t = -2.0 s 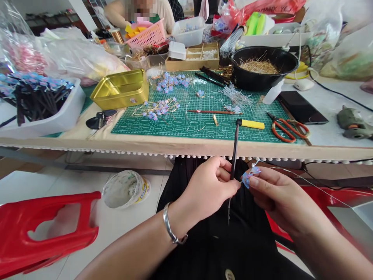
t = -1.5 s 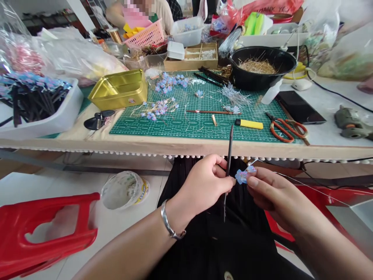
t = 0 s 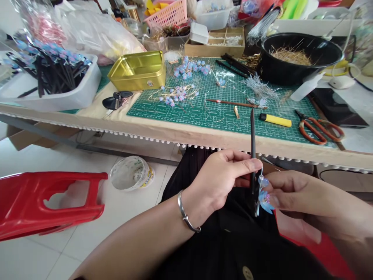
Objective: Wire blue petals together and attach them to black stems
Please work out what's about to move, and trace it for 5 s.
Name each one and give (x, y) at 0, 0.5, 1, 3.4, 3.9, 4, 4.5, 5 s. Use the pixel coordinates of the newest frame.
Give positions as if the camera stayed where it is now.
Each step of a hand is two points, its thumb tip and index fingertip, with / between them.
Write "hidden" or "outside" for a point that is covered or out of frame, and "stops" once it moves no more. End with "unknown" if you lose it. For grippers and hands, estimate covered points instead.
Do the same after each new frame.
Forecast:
blue petal flower sprig: (265, 195) (260, 195) (258, 193) (262, 187) stops
left hand: (275, 163)/(257, 166) (272, 161)/(256, 163) (272, 162)/(255, 162) (263, 154)/(255, 163) (267, 157)/(256, 164) (270, 157)/(256, 165) (266, 160)/(257, 164) (263, 159)/(259, 163)
right hand: (260, 201)/(264, 207) (257, 206)/(263, 208) (253, 193)/(261, 198) unknown

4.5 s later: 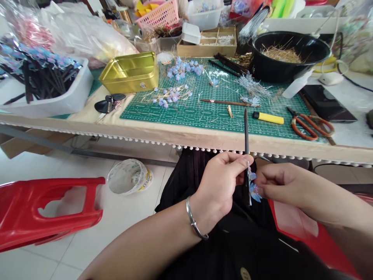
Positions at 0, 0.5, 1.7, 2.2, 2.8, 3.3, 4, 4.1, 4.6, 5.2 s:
black stem stick: (247, 152) (248, 152) (237, 126) (225, 130) (232, 168) (239, 176) (252, 192) (240, 194) hidden hidden
blue petal flower sprig: (254, 187) (255, 187) (268, 144) (271, 149) (260, 171) (266, 201) (270, 204) (269, 204) (250, 175) (251, 173)
thin pale binding wire: hidden hidden outside outside (372, 187) outside outside outside outside outside
left hand: (258, 158)/(250, 163) (255, 158)/(252, 162) (237, 122)/(240, 124) (239, 131)/(243, 131) (241, 188)/(244, 188) (274, 194)/(263, 193) (259, 196)/(261, 196) (256, 197)/(261, 197) (249, 171)/(250, 173) (245, 168)/(250, 169)
right hand: (253, 189)/(266, 195) (261, 182)/(265, 190) (310, 163)/(294, 147) (284, 153)/(278, 170) (272, 174)/(266, 184) (278, 188)/(278, 204) (306, 188)/(281, 160) (297, 190)/(267, 174) (281, 195)/(261, 189) (280, 178)/(262, 156)

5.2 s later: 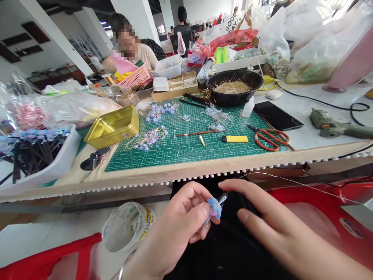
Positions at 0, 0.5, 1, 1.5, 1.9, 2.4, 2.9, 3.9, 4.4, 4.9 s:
black stem stick: hidden (214, 222) (217, 223) (212, 233) (207, 242) (194, 246) hidden hidden hidden (282, 168)
blue petal flower sprig: (214, 208) (226, 228) (228, 229) (218, 214) (230, 239) (235, 248) (214, 212) hidden hidden (304, 162)
thin pale binding wire: (294, 182) (293, 192) (297, 188) (300, 195) (291, 183) (286, 182) (301, 185) hidden hidden (363, 131)
left hand: (210, 204)/(212, 205) (220, 231)/(223, 226) (231, 229)/(228, 231) (217, 206)/(215, 214) (230, 241)/(229, 234) (226, 246)/(228, 248) (215, 203)/(212, 210) (234, 161)/(231, 169) (265, 123)/(261, 121) (288, 94)/(286, 101)
right hand: (238, 208)/(222, 188) (232, 216)/(227, 216) (229, 220)/(230, 229) (250, 206)/(234, 191) (242, 227)/(234, 220) (242, 235)/(235, 234) (243, 215)/(233, 189) unknown

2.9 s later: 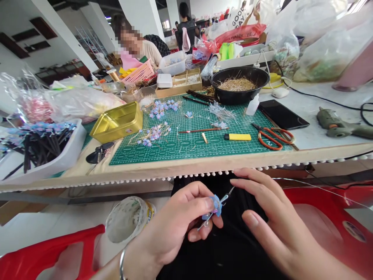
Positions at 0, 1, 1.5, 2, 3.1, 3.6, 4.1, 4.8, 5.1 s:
black stem stick: hidden hidden hidden (285, 167) (223, 184) (224, 181) (224, 182) (250, 238) (252, 252)
blue petal flower sprig: (214, 207) hidden hidden (308, 162) (235, 177) (234, 178) (239, 178) (264, 254) (276, 273)
thin pale binding wire: (303, 183) hidden hidden (372, 130) (356, 219) (329, 199) (331, 207) (308, 199) (314, 197)
left hand: (215, 199)/(212, 205) (236, 158)/(233, 167) (270, 122)/(266, 120) (294, 91)/(292, 99) (238, 214)/(247, 216) (224, 217)/(229, 233) (232, 219)/(239, 223) (257, 218)/(250, 226) (261, 231)/(258, 243)

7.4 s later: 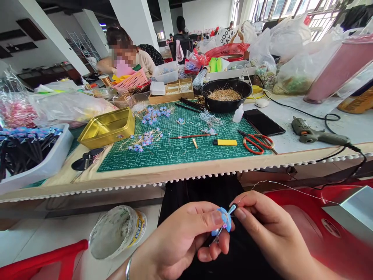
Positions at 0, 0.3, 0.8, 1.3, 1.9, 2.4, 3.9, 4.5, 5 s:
black stem stick: hidden hidden (235, 244) (179, 228) (212, 211) (215, 205) (178, 226) (206, 212) (209, 209)
blue petal flower sprig: (224, 221) (217, 210) (240, 252) (217, 223) (212, 217) (212, 210) (209, 218) (215, 220) (206, 213)
thin pale binding wire: (283, 185) (285, 189) (302, 195) (296, 195) (300, 201) (286, 190) (278, 191) (282, 187) (284, 196)
left hand: (225, 212)/(230, 229) (222, 205)/(227, 220) (240, 244)/(244, 257) (209, 223)/(215, 215) (211, 210)/(214, 206) (215, 204)/(218, 206) (201, 222)/(208, 202) (212, 214)/(217, 209) (209, 209)/(210, 209)
right hand: (235, 207)/(234, 214) (238, 213)/(232, 218) (215, 204)/(215, 217) (249, 238)/(245, 255) (246, 253)/(221, 241) (223, 217)/(215, 208) (248, 246)/(231, 246) (231, 223)/(220, 226) (232, 221)/(227, 231)

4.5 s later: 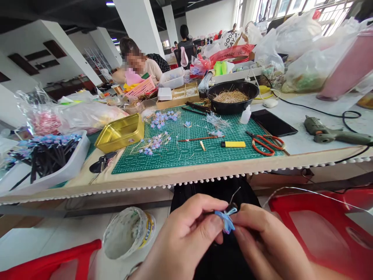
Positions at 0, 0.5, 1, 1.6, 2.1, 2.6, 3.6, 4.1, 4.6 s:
black stem stick: (217, 213) (219, 210) (202, 230) (180, 257) (190, 229) (212, 222) (214, 212) (187, 263) (183, 225)
blue petal flower sprig: (226, 221) (217, 214) (218, 216) (237, 258) (217, 224) (218, 232) (210, 214) (241, 267) (213, 219)
thin pale binding wire: (294, 188) (298, 198) (293, 204) (289, 198) (286, 194) (297, 192) (293, 207) (227, 219) (281, 207)
left hand: (222, 215)/(228, 210) (219, 210)/(221, 211) (220, 213)/(215, 217) (218, 257)/(228, 261) (206, 223)/(219, 211) (210, 225)/(218, 218) (212, 210)/(207, 213) (229, 258)/(231, 270) (204, 222)/(211, 203)
right hand: (242, 225)/(231, 227) (244, 223)/(238, 232) (238, 218)/(238, 224) unknown

